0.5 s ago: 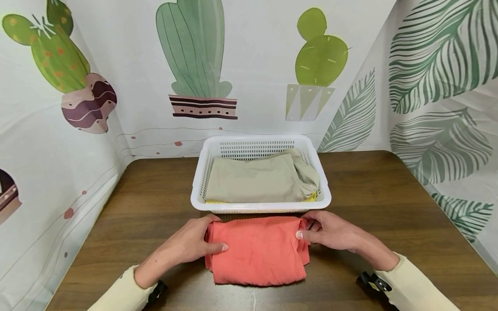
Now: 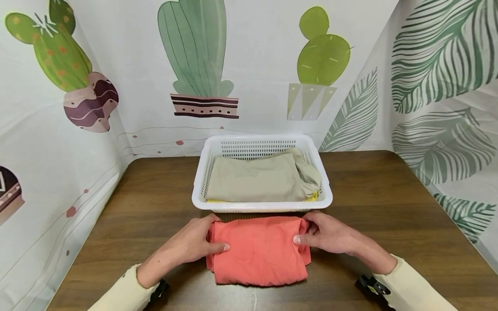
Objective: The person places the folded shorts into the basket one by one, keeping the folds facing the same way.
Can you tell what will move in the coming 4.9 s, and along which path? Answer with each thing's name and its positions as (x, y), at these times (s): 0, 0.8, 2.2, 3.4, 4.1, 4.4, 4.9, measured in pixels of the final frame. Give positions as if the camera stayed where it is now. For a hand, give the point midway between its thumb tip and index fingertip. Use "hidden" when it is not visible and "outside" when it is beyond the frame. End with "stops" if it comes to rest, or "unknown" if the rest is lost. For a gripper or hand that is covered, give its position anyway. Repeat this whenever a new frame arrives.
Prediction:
folded coral shorts: (260, 251) (260, 252) (260, 256) (261, 257) (261, 260) stops
left hand: (227, 239) (225, 243) (230, 245) stops
right hand: (301, 239) (297, 243) (295, 252) stops

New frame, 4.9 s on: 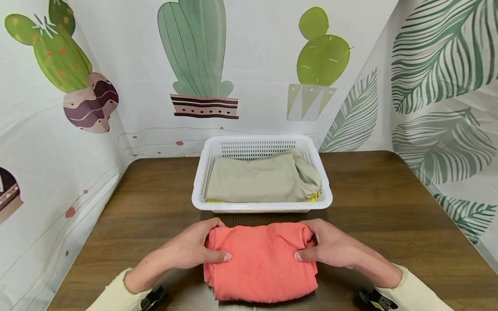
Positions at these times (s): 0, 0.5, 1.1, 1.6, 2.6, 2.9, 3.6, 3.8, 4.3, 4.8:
folded coral shorts: (261, 263) (262, 263) (263, 263) (263, 260) (265, 243) (265, 235) (264, 218) (265, 212) (264, 199) (265, 186)
left hand: (231, 249) (230, 249) (230, 248) (229, 246) (228, 229) (229, 222) (228, 207) (230, 200) (230, 186) (232, 174)
right hand: (297, 255) (299, 255) (302, 253) (307, 250) (303, 232) (305, 226) (302, 210) (303, 205) (302, 192) (304, 180)

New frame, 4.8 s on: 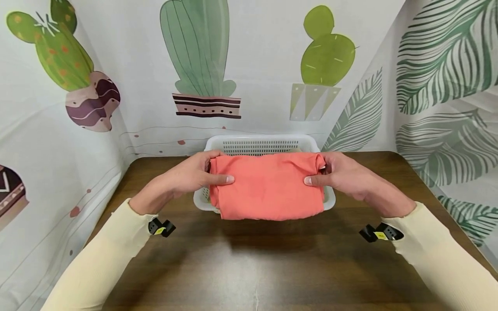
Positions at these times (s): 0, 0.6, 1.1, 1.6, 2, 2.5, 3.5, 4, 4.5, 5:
folded coral shorts: (268, 187) (267, 174) (265, 168) (264, 163) (264, 158) stops
left hand: (234, 175) (235, 162) (234, 157) (234, 153) (235, 147) (235, 142) (235, 143) (235, 148) stops
right hand: (307, 181) (307, 169) (303, 164) (304, 159) (295, 155) (294, 149) (291, 148) (292, 151) stops

